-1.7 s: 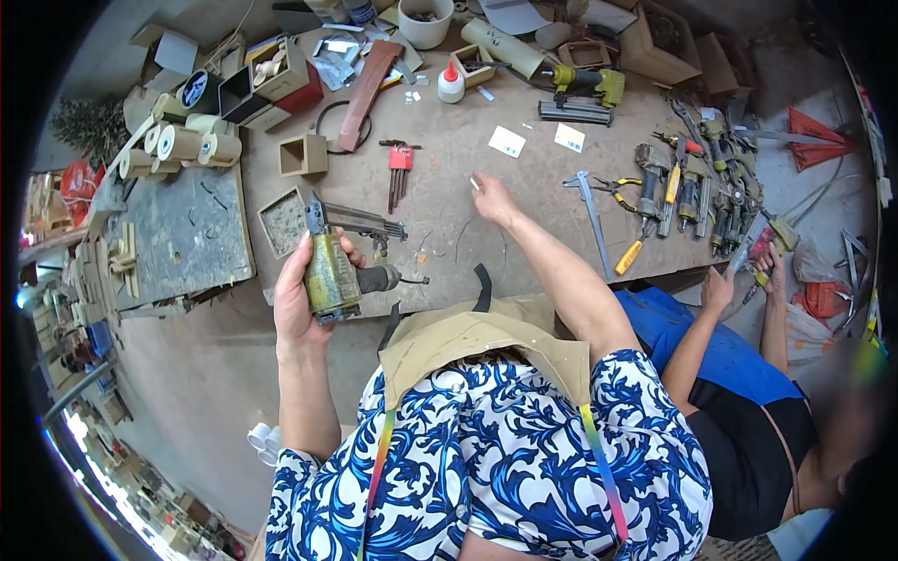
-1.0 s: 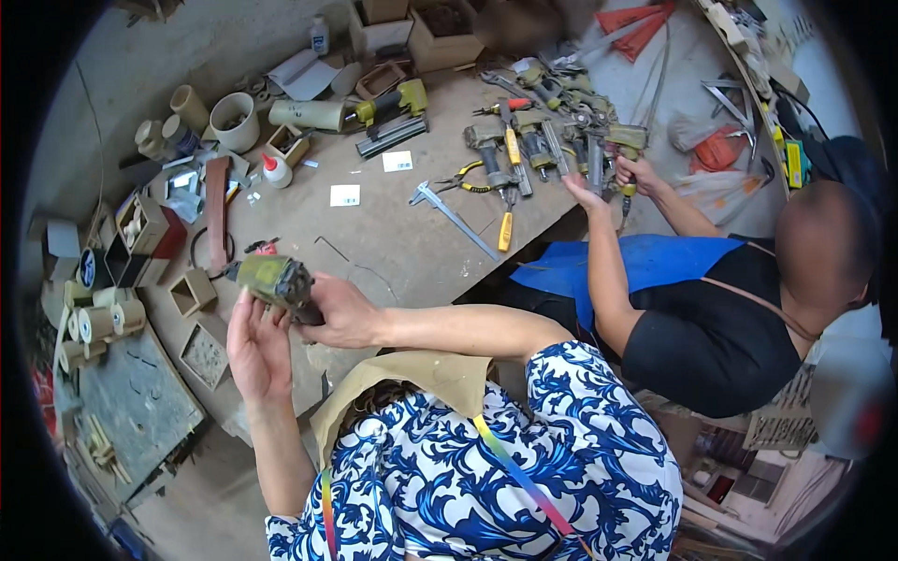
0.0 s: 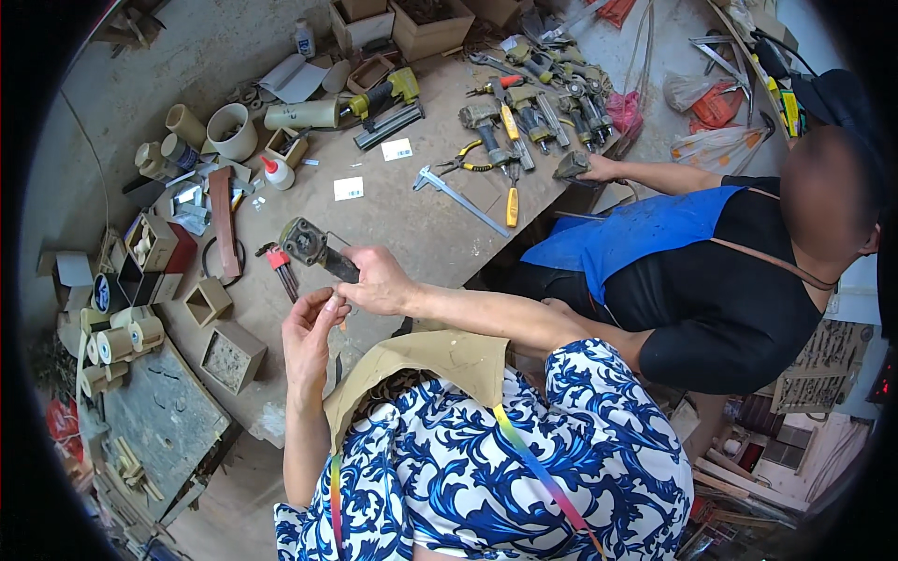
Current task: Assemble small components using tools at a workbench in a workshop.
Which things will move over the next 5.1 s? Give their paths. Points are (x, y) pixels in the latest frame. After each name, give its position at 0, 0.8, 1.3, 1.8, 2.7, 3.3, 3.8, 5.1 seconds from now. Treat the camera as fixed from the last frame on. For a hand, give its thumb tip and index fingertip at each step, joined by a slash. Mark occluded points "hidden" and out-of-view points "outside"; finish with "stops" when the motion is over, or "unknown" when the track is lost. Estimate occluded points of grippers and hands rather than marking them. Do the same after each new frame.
olive-green pneumatic nail gun: (314, 248) (293, 262) (305, 271) (325, 259) (322, 246) (293, 257) (289, 253) (241, 294)
air hose with metal coupler: hidden hidden hidden hidden hidden (570, 181) (559, 182) (375, 279)
left hand: (340, 299)/(342, 290) (302, 258)/(312, 255) (316, 264)/(324, 271) (350, 261)/(349, 273) (352, 250)/(347, 261) (319, 256)/(317, 269) (307, 256)/(306, 271) (232, 281)/(248, 290)
right hand: (348, 285)/(354, 272) (412, 207)/(417, 183) (558, 159)/(566, 149) (594, 184)/(599, 169) (576, 216)/(580, 206) (582, 211)/(569, 182) (567, 264)/(571, 252) (393, 276)/(374, 268)

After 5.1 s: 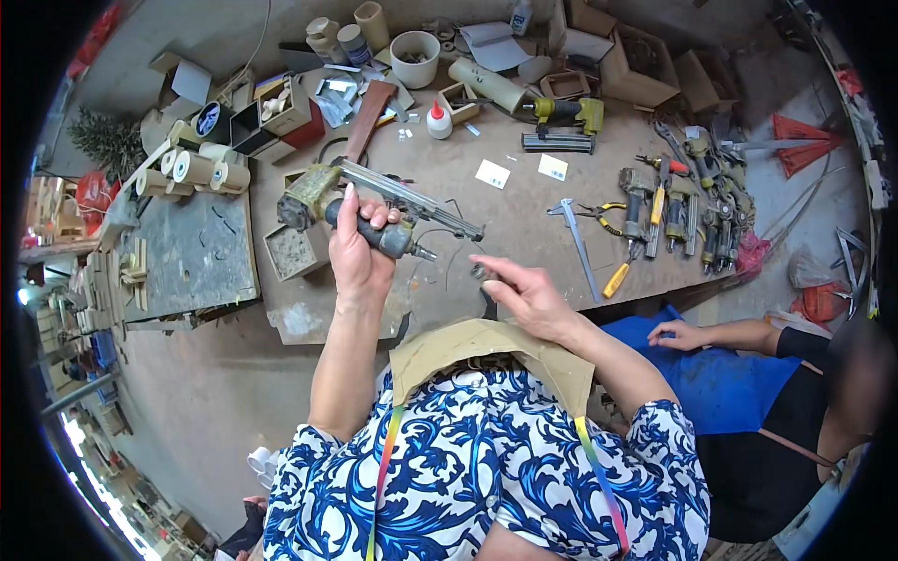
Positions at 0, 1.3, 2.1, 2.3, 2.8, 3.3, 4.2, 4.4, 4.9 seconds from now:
olive-green pneumatic nail gun: (354, 208) (363, 214) (442, 191) (447, 195) (483, 191) (499, 210) (514, 236) (510, 230) (509, 220)
air hose with metal coupler: (481, 272) (433, 273) (471, 303) (472, 304) (488, 302) (488, 308) hidden hidden hidden
left hand: (352, 191)/(362, 208) (375, 203)/(386, 217) (407, 245)/(451, 245) (411, 241)/(456, 247) (436, 224)/(477, 238) (443, 234)/(477, 236) (444, 247)/(474, 242) (447, 244)/(474, 239) (456, 243)/(480, 241)
right hand: (499, 281)/(487, 262) (427, 280)/(435, 276) (441, 221)/(421, 199) (438, 220)/(427, 203) (473, 211)/(468, 198) (482, 246)/(474, 232) (489, 280)/(487, 270) (486, 280)/(482, 272) (483, 265)/(480, 253)

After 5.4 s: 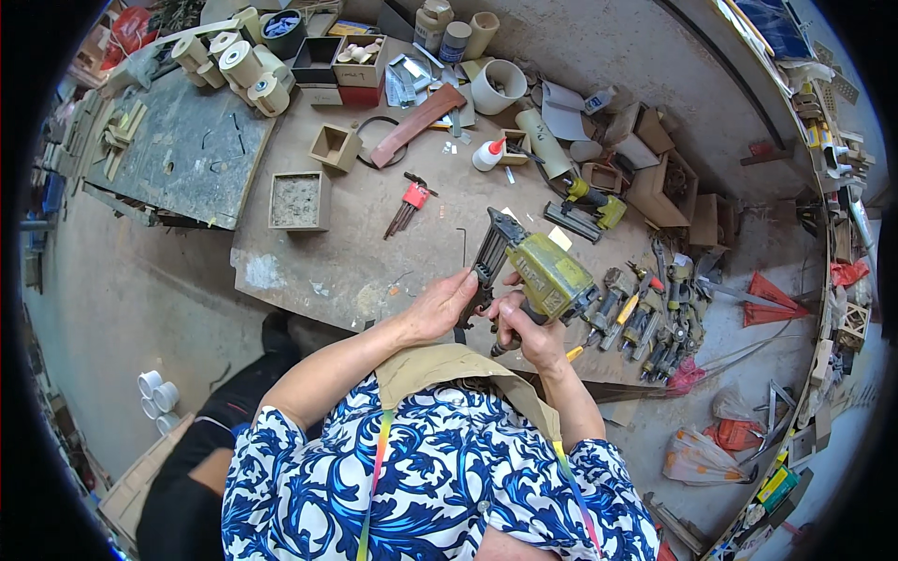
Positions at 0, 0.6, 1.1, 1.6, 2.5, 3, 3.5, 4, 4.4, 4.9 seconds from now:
olive-green pneumatic nail gun: (535, 272) (541, 275) (550, 253) (532, 281) (548, 291) (562, 288) (548, 287) (579, 281) (575, 276) (564, 273)
air hose with metal coupler: (497, 351) (507, 351) (528, 325) (516, 349) (534, 351) (544, 352) (550, 352) (557, 351) (549, 352) (542, 353)
small golden strip of nails: (442, 212) (442, 212) (442, 212) hidden hidden hidden hidden (526, 256) stops
left hand: (482, 276)/(486, 292) (492, 283)/(490, 294) (468, 255)/(461, 262) (440, 216)/(428, 225) (433, 217)/(429, 221) (441, 214)/(428, 215) (430, 206)/(421, 211) (531, 251)/(528, 255) (541, 256)/(534, 263) (533, 258)/(527, 262)
right hand: (509, 306)/(512, 286) (520, 306)/(524, 283) (545, 265)/(543, 257) (523, 289)/(527, 291) (539, 302)/(542, 302) (552, 302)/(551, 314) (538, 302)/(540, 306) (570, 299)/(568, 309) (564, 292)/(565, 302) (554, 292)/(553, 291)

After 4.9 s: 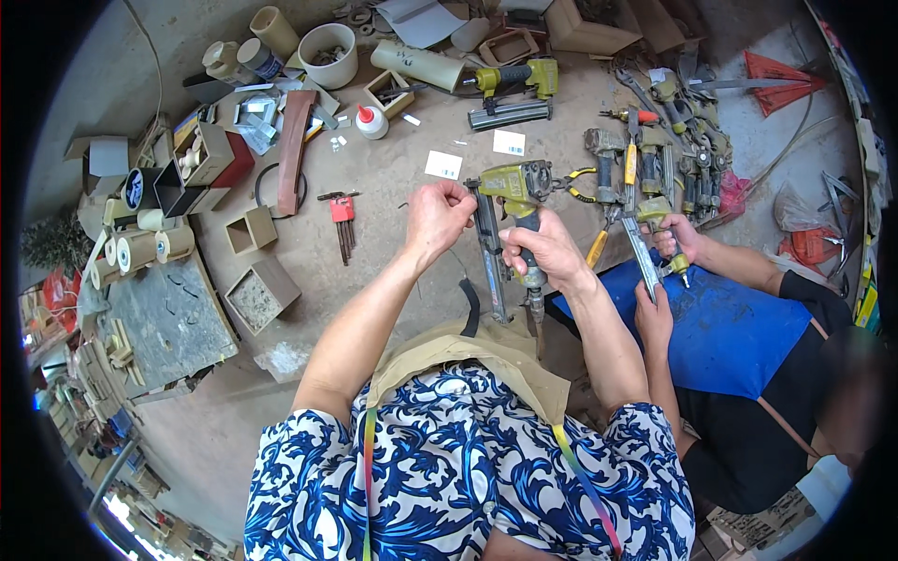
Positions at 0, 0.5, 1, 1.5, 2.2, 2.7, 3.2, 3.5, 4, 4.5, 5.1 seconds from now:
olive-green pneumatic nail gun: (511, 205) (520, 206) (515, 211) (504, 210) (507, 199) (500, 196) (521, 198) (511, 206) (508, 198) (531, 197) (514, 187)
air hose with metal coupler: (536, 307) (543, 312) (542, 321) (534, 315) (539, 306) (525, 295) (535, 284) (516, 288) (503, 296) (515, 294) (486, 294)
small golden strip of nails: (469, 203) (458, 206) (451, 209) hidden hidden hidden hidden hidden hidden hidden hidden
left hand: (478, 198)/(477, 205) (459, 206)/(463, 210) (450, 207)/(455, 210) (466, 207)/(462, 215) (464, 205)/(460, 210) (471, 184)/(486, 201) (489, 242)/(482, 240) (494, 271)/(463, 221) (419, 260)/(393, 198) (405, 259)/(394, 208) (457, 238)/(421, 166)
right hand: (512, 234)/(512, 230) (517, 236)/(524, 245) (514, 246)/(529, 265) (502, 245)/(497, 221) (512, 231)/(503, 221) (511, 207)/(491, 193) (537, 197)/(520, 192) (533, 203)/(515, 197) (527, 201)/(506, 189) (552, 205)/(551, 223) (523, 211)/(513, 219)

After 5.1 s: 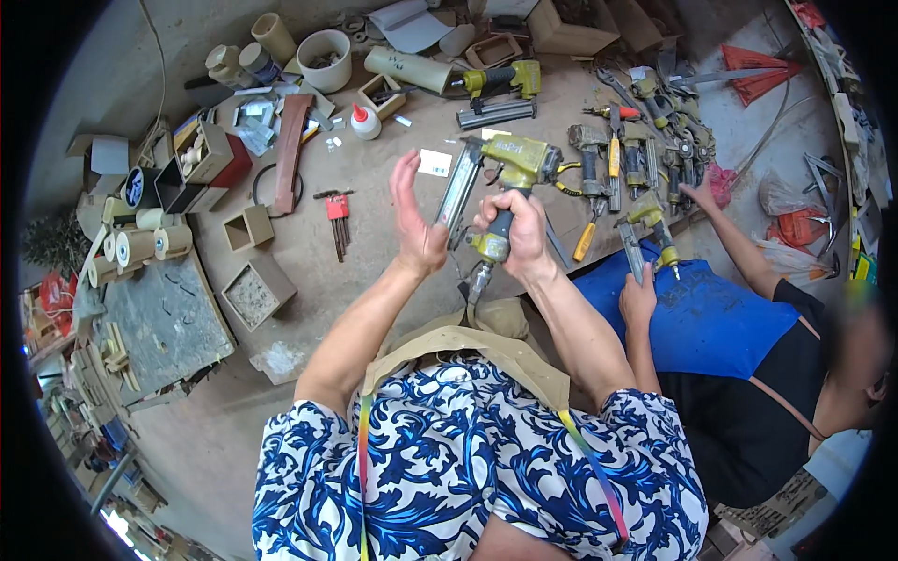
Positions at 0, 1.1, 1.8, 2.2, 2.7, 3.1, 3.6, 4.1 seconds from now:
olive-green pneumatic nail gun: (500, 178) (547, 294) (586, 272) (526, 255) (522, 266) (549, 287) (540, 282) (548, 292)
thin brown rectangular board: hidden hidden (531, 214) (467, 219) (457, 217) (470, 228) (470, 218) (478, 232)
left hand: (448, 225)/(413, 162) (515, 235)/(506, 229) (530, 216)/(522, 218) (465, 231)/(458, 237) (452, 234)/(447, 235) (458, 242)/(452, 235) (468, 241)/(461, 238) (453, 248)/(461, 239)
right hand: (509, 203)/(500, 211) (546, 318)/(555, 301) (572, 300)/(573, 298) (516, 281)/(518, 261) (511, 294)/(513, 279) (530, 309)/(533, 292) (523, 308)/(527, 292) (533, 314)/(534, 292)

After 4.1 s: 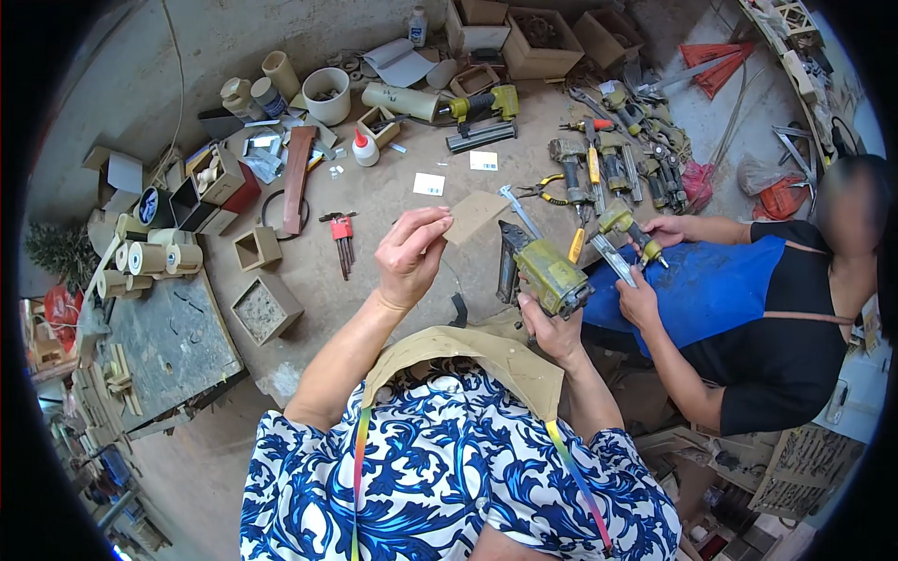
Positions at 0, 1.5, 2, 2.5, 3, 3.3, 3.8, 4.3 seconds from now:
olive-green pneumatic nail gun: (544, 275) (565, 290) (558, 285) (568, 295) (576, 309) (579, 311) (579, 309) (586, 313)
thin brown rectangular board: (473, 216) (511, 210) (524, 227) (514, 214) (544, 227) (552, 238) (555, 249) (536, 232)
left hand: (452, 235)/(458, 221) (508, 220)/(503, 219) (520, 243)/(515, 242) (496, 229)/(497, 222) (522, 231)/(531, 223) (537, 251)/(533, 248) (539, 265)/(534, 262) (515, 238)/(522, 231)
right hand: (533, 298)/(531, 276) (550, 314)/(556, 294) (546, 309)/(549, 295) (551, 317)/(553, 313) (558, 330)/(562, 313) (563, 329)/(567, 312) (564, 327)/(564, 322) (567, 330)/(566, 346)

